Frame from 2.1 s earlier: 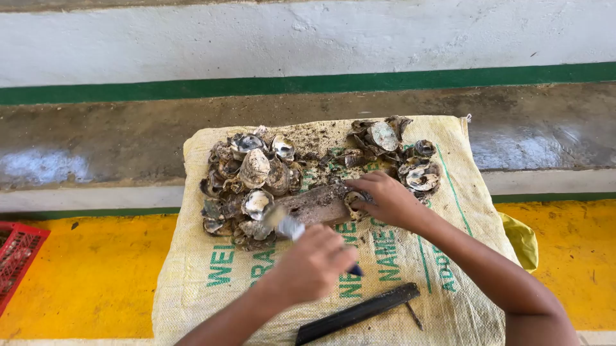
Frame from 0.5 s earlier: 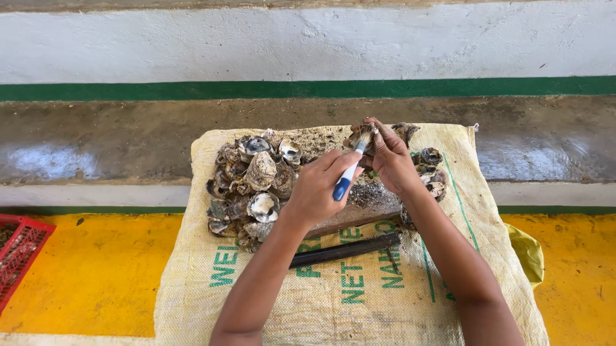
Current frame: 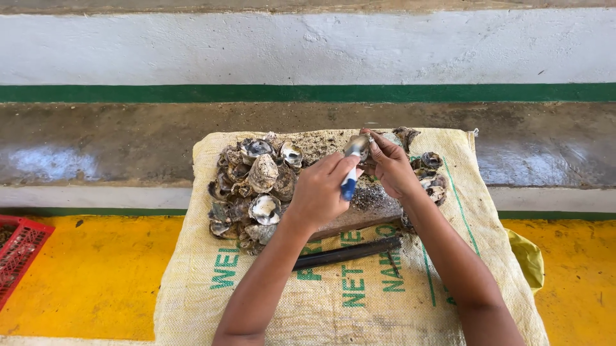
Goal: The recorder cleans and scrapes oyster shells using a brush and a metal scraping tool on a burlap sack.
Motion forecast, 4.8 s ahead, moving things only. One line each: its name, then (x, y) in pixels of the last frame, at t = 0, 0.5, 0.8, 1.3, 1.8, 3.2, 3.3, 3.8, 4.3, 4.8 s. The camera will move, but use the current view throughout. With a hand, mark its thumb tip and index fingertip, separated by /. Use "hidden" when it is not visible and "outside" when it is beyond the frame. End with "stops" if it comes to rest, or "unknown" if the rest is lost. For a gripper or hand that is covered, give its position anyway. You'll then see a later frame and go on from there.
paintbrush with blue and white handle: (351, 169) (348, 165) (350, 165) (342, 165) (350, 166) (351, 163) (345, 164) (321, 155) (317, 156) (327, 159)
grey-brown oyster shell: (363, 146) (362, 145) (362, 143) (373, 139) (362, 144) (367, 150) (360, 154) (355, 159) (356, 162) (362, 157)
left hand: (360, 174)/(357, 161) (359, 170)/(354, 157) (363, 171)/(360, 157) (354, 169)/(351, 157) (349, 173)/(351, 162) (360, 169)/(354, 167) (353, 168)/(348, 166) (334, 154)/(331, 152) (332, 152)/(328, 153) (338, 154)/(332, 158)
right hand: (372, 146)/(362, 131) (373, 144)/(358, 130) (376, 142)/(364, 127) (386, 137)/(379, 122) (376, 142)/(366, 128) (371, 150)/(367, 135) (359, 167)/(354, 151) (354, 173)/(349, 152) (352, 170)/(343, 153) (353, 167)/(352, 150)

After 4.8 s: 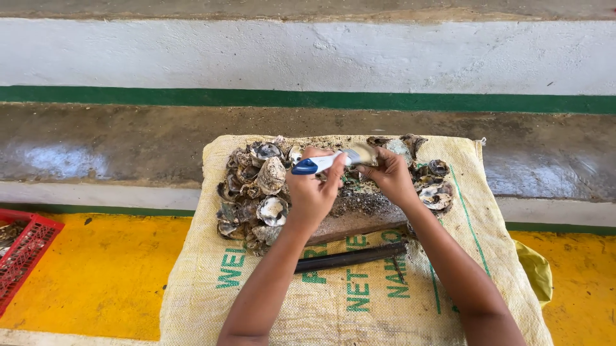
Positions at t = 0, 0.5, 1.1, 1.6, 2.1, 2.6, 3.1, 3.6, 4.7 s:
paintbrush with blue and white handle: (333, 161) (329, 159) (343, 161) (334, 163) (338, 163) (332, 159) (328, 157) (320, 156) (323, 161)
grey-brown oyster shell: (368, 160) (369, 157) (378, 152) (375, 161) (369, 159) (372, 157) (374, 156) (367, 147) (371, 147)
left hand: (344, 156)/(338, 160) (342, 156)/(336, 159) (355, 165)/(346, 160) (339, 160)/(337, 163) (349, 162)/(341, 163) (343, 159)/(337, 160) (340, 154)/(335, 156) (329, 148)/(325, 161) (335, 154)/(329, 160)
right hand: (358, 169)/(358, 153) (375, 156)/(364, 151) (381, 150)/(373, 149) (385, 151)/(377, 153) (381, 164)/(368, 151) (367, 173)/(367, 167) (369, 165)/(369, 157) (371, 156)/(371, 150) (374, 155)/(373, 148)

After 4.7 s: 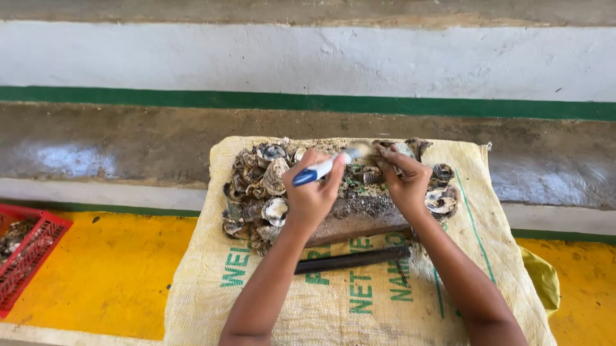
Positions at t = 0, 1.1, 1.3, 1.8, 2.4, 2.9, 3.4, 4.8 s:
paintbrush with blue and white handle: (331, 164) (340, 168) (329, 161) (332, 157) (325, 157) (359, 174) (312, 150) (322, 215)
left hand: (344, 158)/(338, 163) (352, 164)/(345, 167) (340, 155)/(333, 162) (342, 156)/(336, 158) (338, 150)/(331, 159) (374, 177)/(362, 174) (322, 148)/(315, 150) (325, 213)/(333, 208)
right hand: (382, 159)/(381, 153) (382, 163)/(381, 153) (385, 157)/(385, 157) (389, 161)/(377, 149) (377, 163)/(376, 155) (394, 151)/(384, 155) (396, 151)/(390, 152) (380, 145)/(376, 126)

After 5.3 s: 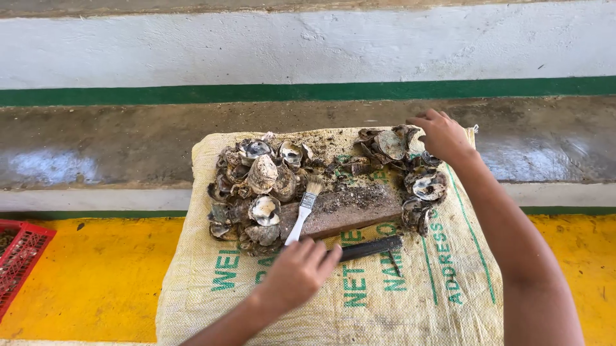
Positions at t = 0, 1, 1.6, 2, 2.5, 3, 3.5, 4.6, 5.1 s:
paintbrush with blue and white handle: (302, 213) (302, 213) (302, 213) (302, 213) (302, 213) (302, 213) (302, 213) (307, 178) (346, 185)
flat black metal scraper: (346, 253) (338, 235) (346, 209) (352, 209) (354, 204) (340, 197) (351, 254) (342, 269) (342, 269)
small dark oyster shell: (428, 161) (439, 161) (384, 182) (386, 186) (385, 186) (387, 185) (388, 179) (385, 170) (363, 158)
left hand: (320, 257)/(335, 245) (325, 272)/(324, 248) (330, 248)/(322, 220) (338, 254)/(334, 221) (341, 253)/(339, 224) (333, 251)/(324, 218) (331, 282)/(327, 259) (321, 187)/(318, 182) (349, 199)/(346, 187)
right hand: (418, 140)/(408, 119) (453, 160)/(447, 148) (392, 184)/(388, 175) (399, 184)/(396, 173) (400, 184)/(396, 174) (401, 185)/(398, 172) (403, 179)/(397, 166) (403, 165)/(384, 167) (369, 169)/(363, 144)

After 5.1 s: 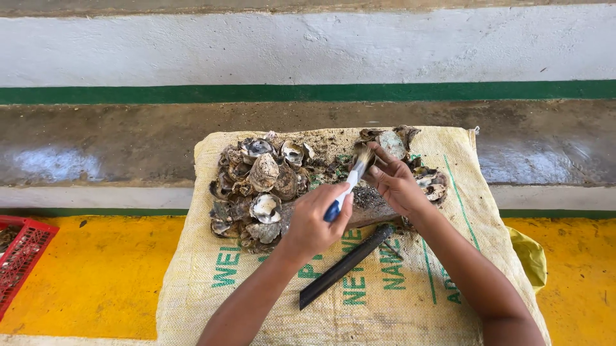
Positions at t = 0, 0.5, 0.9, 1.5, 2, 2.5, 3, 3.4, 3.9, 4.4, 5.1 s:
paintbrush with blue and white handle: (350, 183) (345, 175) (358, 175) (343, 179) (351, 172) (344, 170) (324, 166) (328, 169) (323, 164) (332, 174) (328, 178)
small dark oyster shell: (367, 158) (364, 156) (374, 147) (369, 154) (367, 151) (365, 153) (373, 153) (364, 158) (370, 152) (366, 163) (368, 172)
left hand: (353, 197)/(349, 185) (354, 189)/(351, 180) (357, 193)/(356, 180) (347, 194)/(350, 187) (356, 193)/(356, 183) (355, 186)/(352, 179) (332, 168)/(323, 166) (340, 173)/(328, 171) (338, 171)/(325, 169) (343, 182)/(330, 179) (334, 175)/(325, 178)
right hand: (373, 169)/(367, 144) (369, 171)/(368, 144) (371, 166)/(370, 139) (374, 170)/(369, 140) (368, 169)/(371, 139) (368, 170)/(369, 140) (364, 172)/(373, 145) (366, 173)/(371, 160) (367, 168)/(377, 137) (364, 178)/(363, 155) (368, 179)/(363, 168)

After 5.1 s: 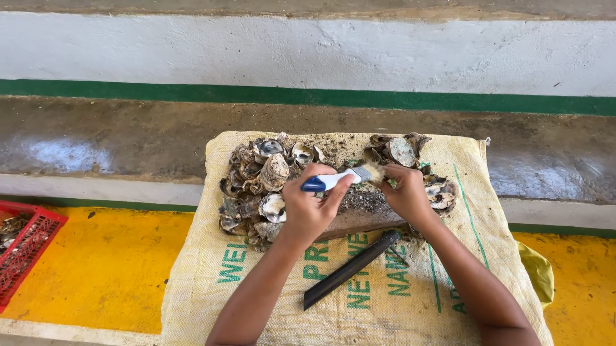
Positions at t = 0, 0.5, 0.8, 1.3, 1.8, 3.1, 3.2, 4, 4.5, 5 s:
paintbrush with blue and white handle: (341, 179) (341, 176) (328, 171) (338, 170) (332, 168) (329, 170) (336, 171) (352, 174) (331, 169) (337, 176)
small dark oyster shell: (378, 175) (375, 169) (377, 167) (377, 163) (378, 168) (375, 174) (377, 176) (379, 162) (380, 160) (374, 174)
left hand: (347, 176)/(337, 178) (344, 170)/(335, 173) (336, 166)/(327, 171) (347, 174)/(337, 176) (338, 165)/(332, 172) (335, 168)/(327, 168) (335, 172)/(328, 173) (365, 182)/(351, 186) (349, 176)/(339, 180) (342, 178)/(333, 179)
right hand: (378, 182)/(374, 171) (378, 181)/(374, 173) (382, 175)/(379, 165) (377, 174)/(375, 165) (382, 173)/(382, 164) (387, 173)/(376, 163) (386, 173)/(375, 164) (396, 161)/(383, 158) (394, 166)/(387, 162) (387, 164)/(371, 162)

